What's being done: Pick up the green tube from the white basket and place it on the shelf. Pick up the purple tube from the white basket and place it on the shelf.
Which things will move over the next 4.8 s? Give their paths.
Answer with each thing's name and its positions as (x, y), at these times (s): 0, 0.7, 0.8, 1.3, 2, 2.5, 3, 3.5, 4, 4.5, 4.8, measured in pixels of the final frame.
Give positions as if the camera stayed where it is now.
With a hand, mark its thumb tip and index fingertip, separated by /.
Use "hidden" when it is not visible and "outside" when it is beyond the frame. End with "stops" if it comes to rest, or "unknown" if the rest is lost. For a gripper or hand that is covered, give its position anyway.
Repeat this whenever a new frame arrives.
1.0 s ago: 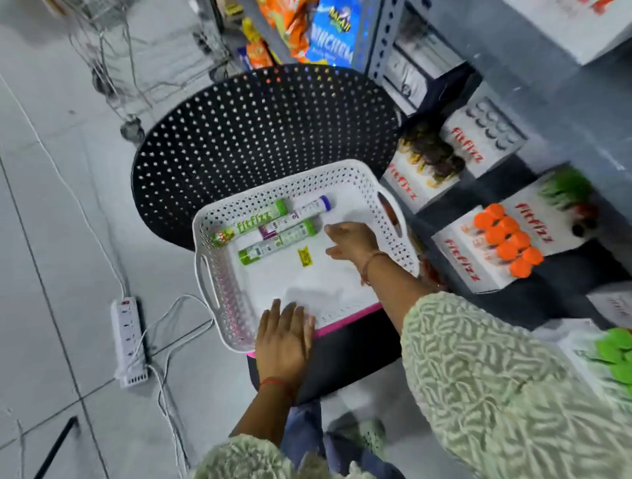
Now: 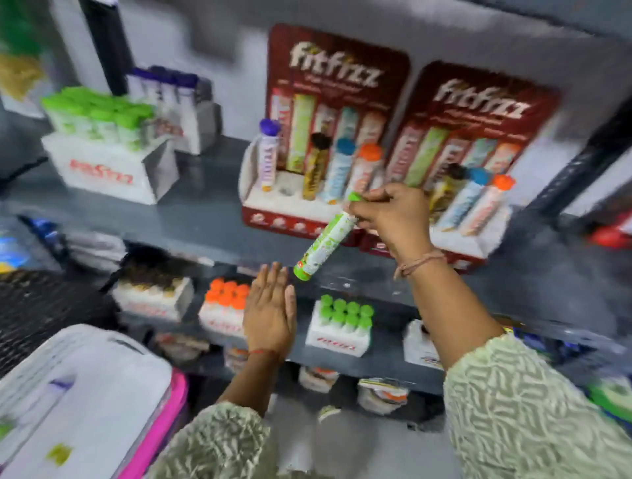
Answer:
green Fitfizz tube: (328, 238) (423, 188) (424, 188) (420, 191) stops
purple-capped Fitfizz tube: (36, 417) (36, 417) (36, 417) (36, 417) (36, 417) (32, 424) (102, 345) (398, 197) (427, 181) (417, 179) (416, 185)
left hand: (288, 287)/(284, 278) (360, 282)/(353, 268) (361, 282)/(354, 267) (371, 282)/(357, 263) (141, 394)/(128, 381) outside (75, 455)/(43, 464) (353, 276)/(336, 244) (369, 281)/(350, 247) stops
right hand: (344, 209)/(360, 206) (446, 168)/(429, 147) (453, 165)/(430, 147) (425, 176)/(423, 162) (188, 311)/(184, 309) (38, 378)/(71, 373) (121, 314)/(130, 312) (390, 159)/(402, 151) (434, 158)/(415, 144) (423, 156)/(402, 143) (421, 172)/(401, 157)

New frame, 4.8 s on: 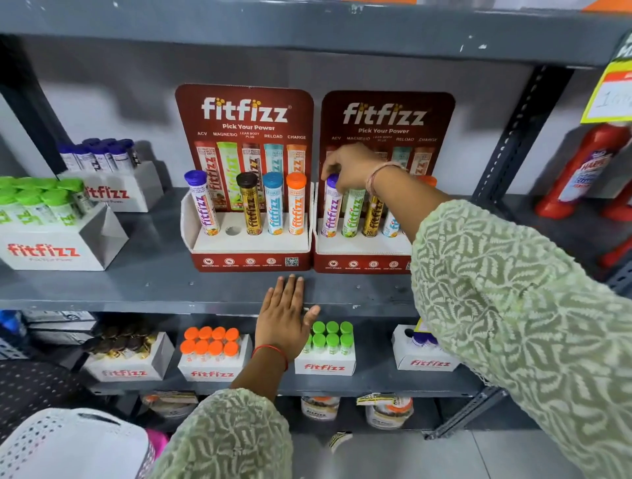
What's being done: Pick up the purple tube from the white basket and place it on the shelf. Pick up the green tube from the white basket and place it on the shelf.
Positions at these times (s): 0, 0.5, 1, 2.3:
purple-capped Fitfizz tube: (332, 205) (301, 221) stops
green Fitfizz tube: outside outside outside (211, 191)
left hand: (317, 308)/(298, 273) (140, 405)/(111, 391) outside (219, 302)/(202, 286)
right hand: (342, 190)/(323, 180) (185, 320)/(166, 318) outside (201, 149)/(214, 148)

